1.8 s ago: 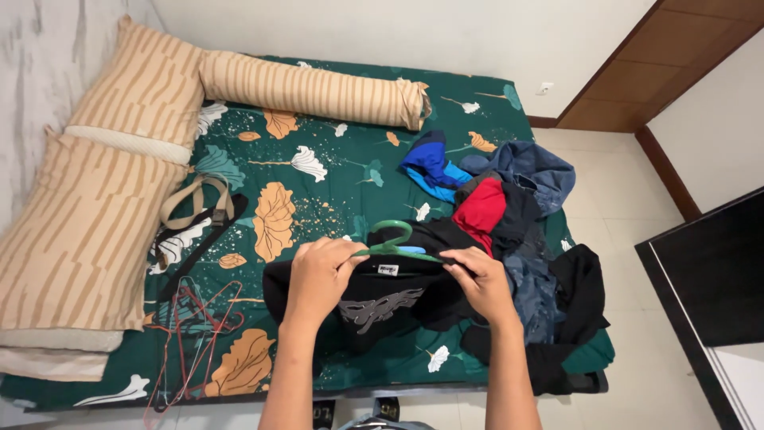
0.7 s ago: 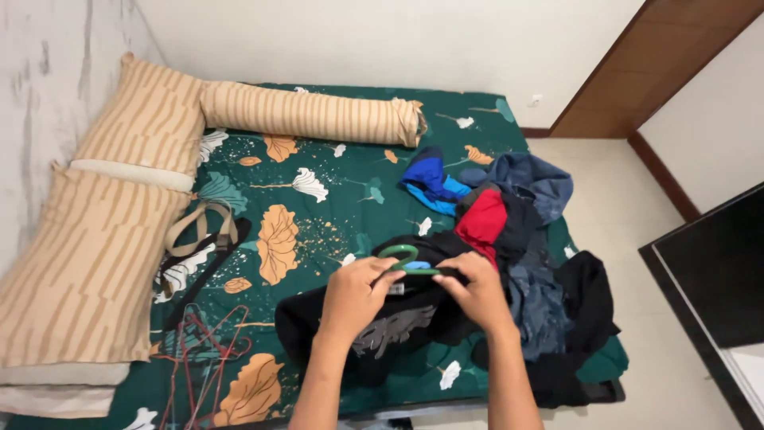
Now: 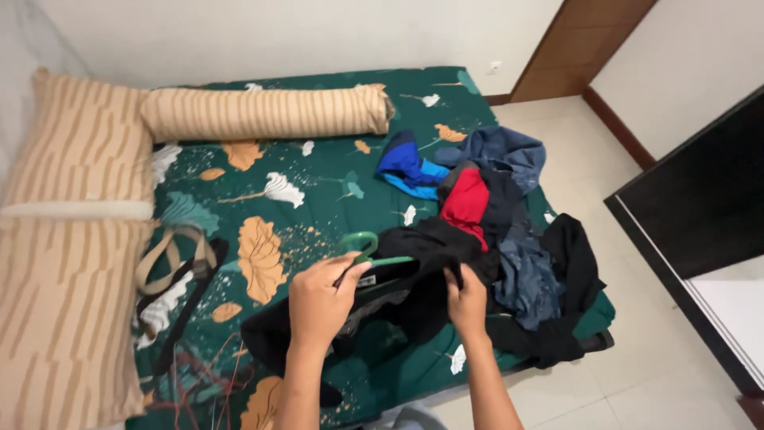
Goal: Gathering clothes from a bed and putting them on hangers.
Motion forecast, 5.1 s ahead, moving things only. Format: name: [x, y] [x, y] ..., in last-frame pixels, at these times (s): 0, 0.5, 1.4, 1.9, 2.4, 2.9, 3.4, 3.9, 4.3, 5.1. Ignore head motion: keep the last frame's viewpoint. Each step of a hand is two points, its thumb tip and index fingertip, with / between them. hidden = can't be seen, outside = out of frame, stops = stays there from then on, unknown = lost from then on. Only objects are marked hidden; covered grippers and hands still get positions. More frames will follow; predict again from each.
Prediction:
black printed T-shirt: [372, 313] [385, 301] [411, 304] [417, 309] [404, 320] [383, 329] [380, 325] [390, 343] [406, 354] [406, 337]
green plastic hanger: [362, 258] [381, 246] [402, 265] [398, 274] [376, 279] [351, 278] [367, 286] [380, 295] [409, 295] [431, 273]
left hand: [363, 263]/[356, 257] [381, 254]/[377, 242] [408, 270]/[401, 257] [403, 283]/[395, 273] [382, 285]/[372, 275] [355, 284]/[346, 275] [369, 290]/[362, 281] [375, 302]/[369, 290] [409, 306]/[407, 293] [380, 304]/[375, 294]
right hand: [448, 271]/[451, 265] [471, 262]/[470, 257] [463, 250]/[460, 239] [464, 248]/[460, 239] [469, 273]/[469, 265] [470, 301]/[471, 296] [465, 313]/[473, 307] [459, 292]/[476, 253] [422, 309]/[420, 294] [433, 285]/[439, 278]

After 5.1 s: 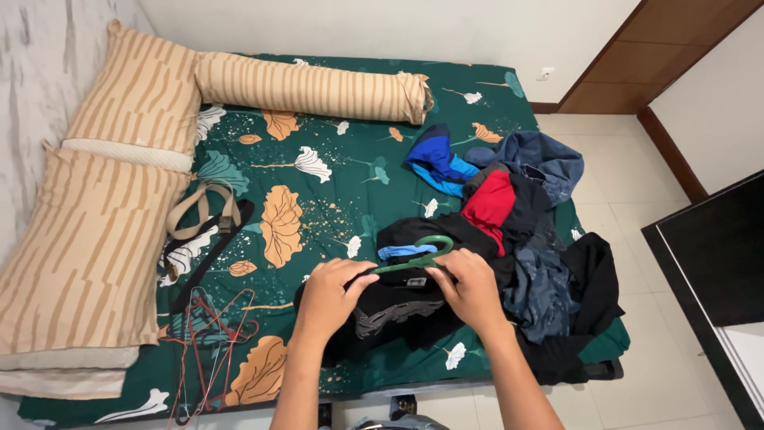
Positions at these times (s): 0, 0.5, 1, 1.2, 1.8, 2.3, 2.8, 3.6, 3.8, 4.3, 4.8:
black printed T-shirt: [394, 313] [392, 314] [390, 316] [391, 319] [392, 324] [390, 311] [370, 300] [369, 310] [361, 316] [354, 304] [371, 311]
green plastic hanger: [430, 257] [439, 258] [432, 266] [434, 268] [443, 270] [456, 258] [434, 247] [431, 277] [417, 283] [414, 256] [419, 263]
left hand: [374, 277]/[372, 267] [383, 277]/[379, 266] [367, 285]/[367, 271] [364, 289]/[366, 278] [356, 295]/[357, 281] [327, 279]/[333, 267] [315, 269]/[316, 258] [349, 274]/[354, 272] [341, 286]/[346, 280] [329, 272]/[337, 262] [346, 273]/[350, 259]
right hand: [430, 269]/[437, 263] [425, 271]/[429, 260] [418, 276]/[419, 267] [420, 281]/[420, 273] [426, 282]/[428, 273] [437, 268]/[442, 261] [415, 255]/[420, 250] [414, 283]/[419, 277] [404, 289]/[411, 282] [395, 266]/[404, 261] [404, 270]/[412, 262]

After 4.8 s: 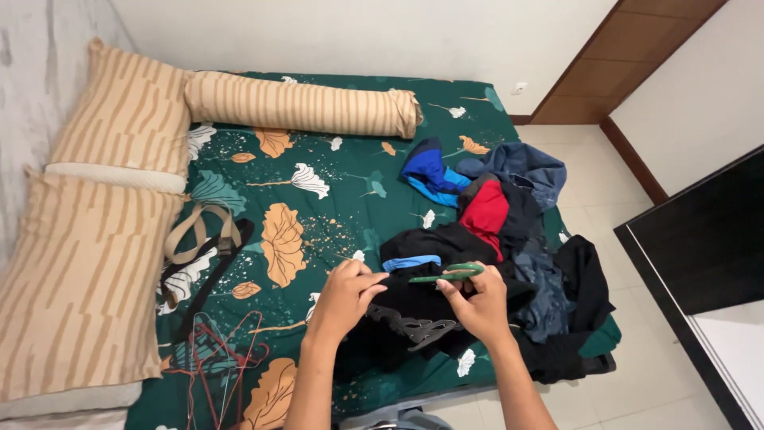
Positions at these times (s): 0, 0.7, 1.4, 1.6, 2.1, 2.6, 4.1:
black printed T-shirt: [412, 325] [417, 325] [399, 325] [399, 322] [400, 315] [417, 316] [392, 307]
green plastic hanger: [455, 275] [464, 288] [442, 290] [443, 287] [454, 278] [445, 266] [406, 265]
left hand: [383, 289]/[386, 275] [385, 287]/[377, 276] [354, 285]/[350, 276] [350, 280]/[342, 274] [365, 276]/[353, 267] [426, 277]/[429, 270] [399, 270]/[392, 264]
right hand: [440, 282]/[448, 274] [449, 292]/[457, 286] [431, 295]/[437, 291] [432, 291]/[437, 287] [440, 283]/[444, 281] [433, 278]/[434, 273] [414, 276]/[420, 273]

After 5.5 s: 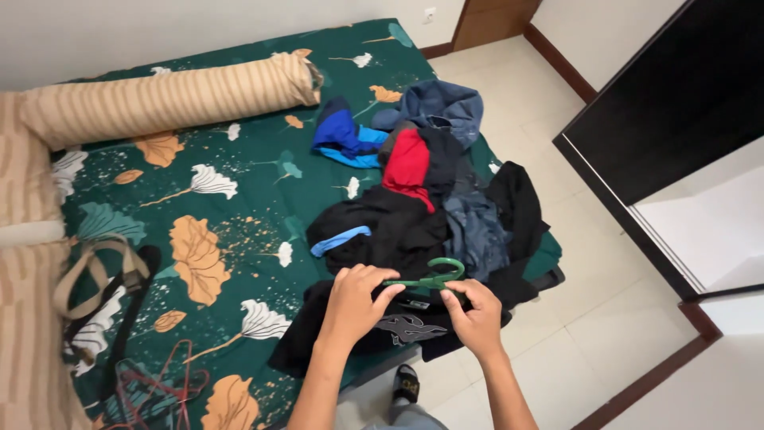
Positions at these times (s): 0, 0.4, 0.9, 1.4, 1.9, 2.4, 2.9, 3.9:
black printed T-shirt: [403, 325] [465, 318] [466, 332] [476, 373] [557, 411] [636, 415] [646, 414] [638, 424]
green plastic hanger: [434, 281] [492, 274] [508, 295] [537, 352] [626, 392] [689, 415] [698, 422] [707, 421]
left hand: [401, 286]/[394, 280] [461, 279]/[454, 271] [468, 291]/[466, 281] [493, 335]/[493, 322] [584, 366]/[580, 354] [651, 389]/[650, 376] [662, 387]/[661, 374] [675, 383]/[673, 372]
right hand: [443, 291]/[447, 285] [500, 287]/[504, 282] [513, 310]/[518, 305] [540, 370]/[544, 364] [622, 406]/[628, 402] [680, 429]/[684, 426] outside outside

